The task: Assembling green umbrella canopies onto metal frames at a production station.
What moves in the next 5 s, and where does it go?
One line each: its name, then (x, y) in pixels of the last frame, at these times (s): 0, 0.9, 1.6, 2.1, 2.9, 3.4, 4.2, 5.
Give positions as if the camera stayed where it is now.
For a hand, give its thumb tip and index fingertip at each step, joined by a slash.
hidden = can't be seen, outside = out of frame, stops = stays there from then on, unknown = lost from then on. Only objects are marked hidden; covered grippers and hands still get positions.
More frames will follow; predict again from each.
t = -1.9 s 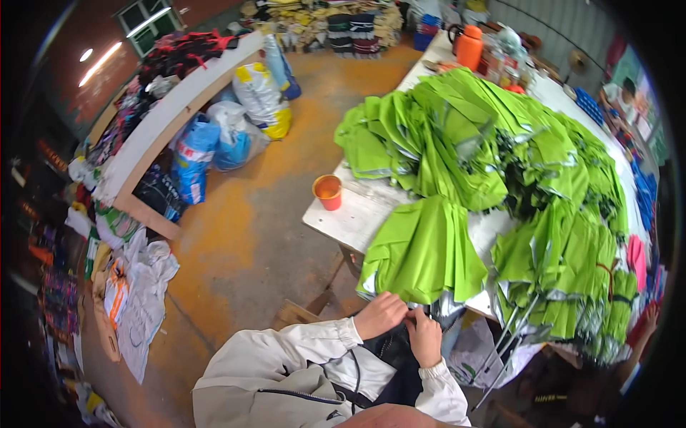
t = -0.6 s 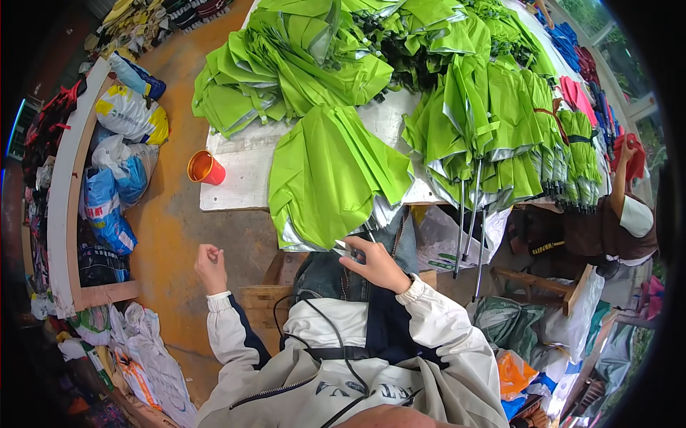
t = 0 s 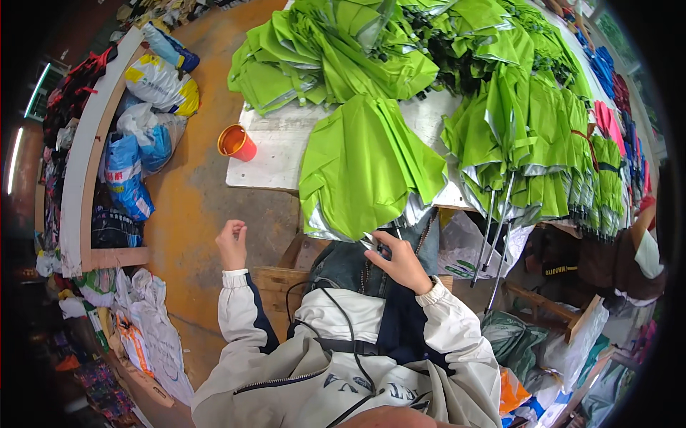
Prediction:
green umbrella with metal shaft: (367, 169) (367, 168) (366, 170) (371, 171) (370, 171) (387, 131) (372, 166) (375, 165)
small metal thread snips: (376, 246) (379, 247) (380, 247) (381, 250) (406, 262) (437, 276) (407, 261) (389, 231)
left hand: (244, 227)/(239, 223) (241, 220)/(238, 229) (244, 225)/(243, 220) (240, 227)/(242, 218) (320, 221)/(323, 216) (312, 217)/(315, 214) (379, 238)/(386, 233) (352, 242)/(350, 240)
right hand: (366, 255)/(371, 236) (369, 254)/(375, 236) (369, 255)/(374, 237) (371, 257)/(376, 238) (397, 265)/(399, 257) (434, 267)/(442, 256) (404, 263)/(408, 249) (384, 233)/(373, 217)

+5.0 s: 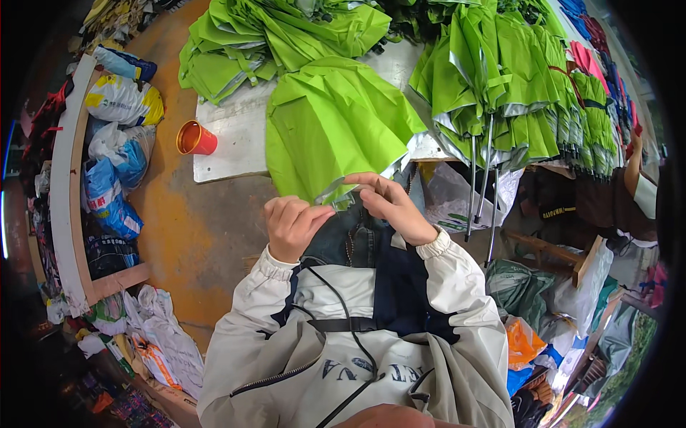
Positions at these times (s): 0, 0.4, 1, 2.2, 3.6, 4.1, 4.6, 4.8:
small metal thread snips: (366, 195) (353, 210) (360, 212) (347, 218) (343, 219) (342, 221) hidden hidden
left hand: (330, 213)/(326, 212) (320, 211)/(313, 212) (324, 215)/(320, 214) (321, 217)/(315, 215) (322, 219)/(316, 215) (324, 220)/(317, 216) (321, 218)/(315, 214) (312, 218)/(306, 214)
right hand: (360, 198)/(347, 183) (341, 215)/(335, 204) (338, 214)/(338, 208) (346, 228)/(347, 207) (344, 227)/(342, 214) (341, 228)/(341, 215) (332, 224)/(335, 214) (325, 216)/(329, 212)

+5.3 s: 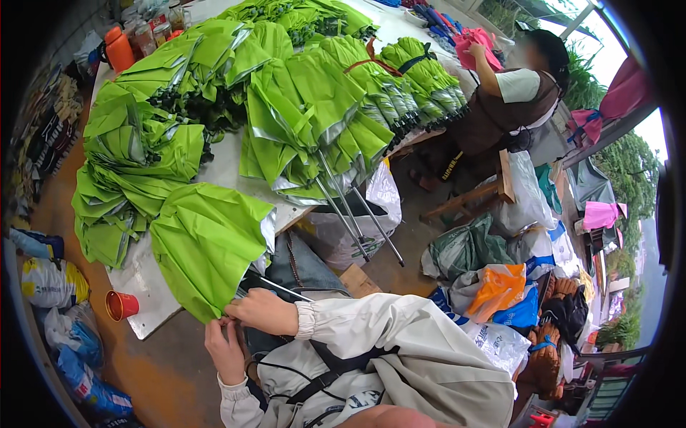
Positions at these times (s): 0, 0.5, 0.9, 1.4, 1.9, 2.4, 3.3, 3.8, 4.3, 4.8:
small metal thread snips: hidden hidden hidden hidden (251, 311) (273, 306) (283, 305) (277, 308) (276, 315) (260, 306)
left hand: (230, 323)/(227, 325) (228, 323)/(225, 324) (236, 320)/(232, 322) (244, 312)/(239, 315) (230, 328)/(228, 326) (180, 374)/(170, 371) (248, 320)/(248, 311) (247, 319)/(244, 314) stops
right hand: (242, 324)/(238, 314) (242, 326)/(234, 314) (247, 326)/(243, 315) (257, 316)/(252, 308) (257, 317)/(248, 304) (268, 326)/(249, 308) (273, 311)/(261, 304) (264, 314)/(257, 313) (266, 323)/(254, 314) (266, 315)/(256, 298)

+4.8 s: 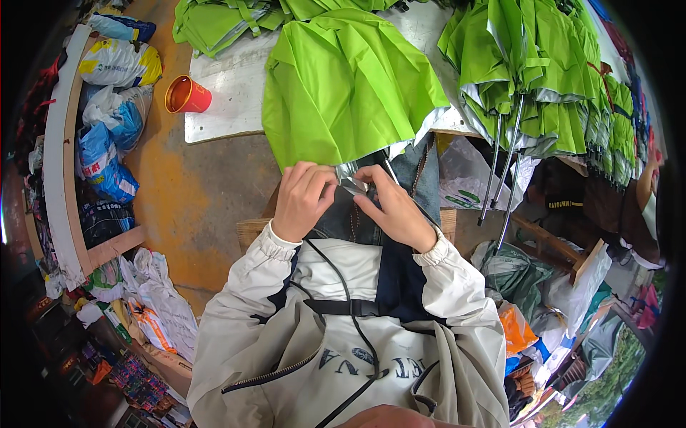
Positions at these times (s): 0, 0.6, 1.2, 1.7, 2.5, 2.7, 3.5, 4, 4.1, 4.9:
green umbrella with metal shaft: (349, 91) (349, 91) (350, 91) (350, 91) (350, 92) (341, 92) (336, 89) (335, 89) (336, 88) (342, 91)
small metal thread snips: (358, 186) (371, 188) (355, 190) (351, 189) (346, 187) (343, 187) (353, 182) stops
right hand: (357, 200)/(359, 175) (354, 193)/(342, 182) (353, 200)/(359, 181) (351, 195)/(352, 188) (347, 195)/(352, 185) (343, 195)/(347, 184) (352, 191)/(354, 181) stops

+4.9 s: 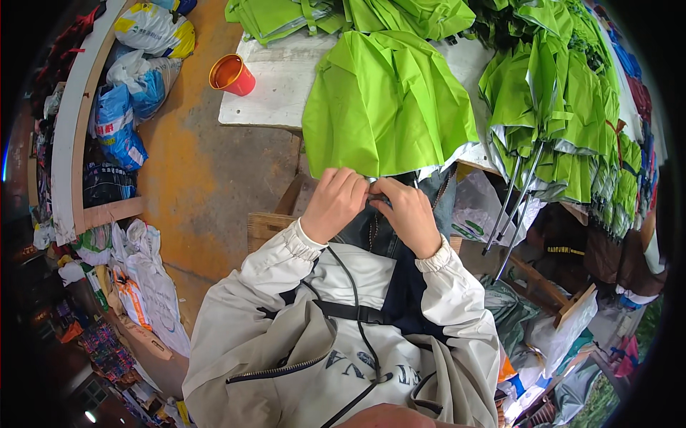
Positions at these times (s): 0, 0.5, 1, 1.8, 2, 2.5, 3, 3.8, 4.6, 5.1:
small metal thread snips: (377, 197) (377, 194) (395, 210) (376, 225) (383, 226) (384, 220) (383, 195) (380, 197) (383, 197) (392, 228)
left hand: (359, 193)/(360, 190) (354, 192)/(355, 190) (267, 173)/(262, 173) (335, 190)/(349, 184) (358, 190)/(369, 187) (362, 193)/(365, 187) (361, 192)/(363, 188) (366, 192)/(369, 187) (366, 193)/(367, 189) (333, 192)/(330, 191)
right hand: (376, 203)/(379, 194) (378, 202)/(380, 188) (381, 220)/(374, 189) (358, 233)/(357, 198) (364, 234)/(365, 201) (368, 223)/(370, 203) (384, 210)/(395, 191) (379, 205)/(387, 195) (382, 206)/(389, 194) (386, 242)/(387, 216)

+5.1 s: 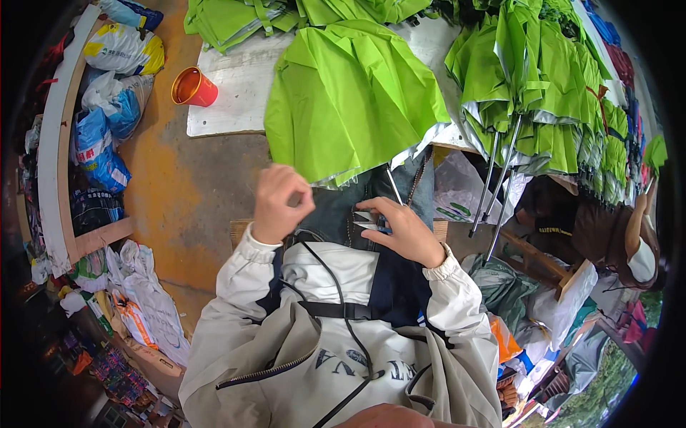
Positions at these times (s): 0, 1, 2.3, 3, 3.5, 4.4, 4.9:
small metal thread snips: (370, 220) (369, 219) (371, 227) (362, 200) (365, 194) hidden hidden
left hand: (305, 192)/(300, 192) (171, 194)/(151, 189) (343, 183)/(346, 180) (342, 189)/(341, 184) stops
right hand: (365, 236)/(363, 209) (365, 231)/(358, 207) (361, 243)/(365, 224) (351, 215)/(355, 188) (358, 210)/(366, 184) (362, 194)/(363, 187) (357, 191)/(358, 187)

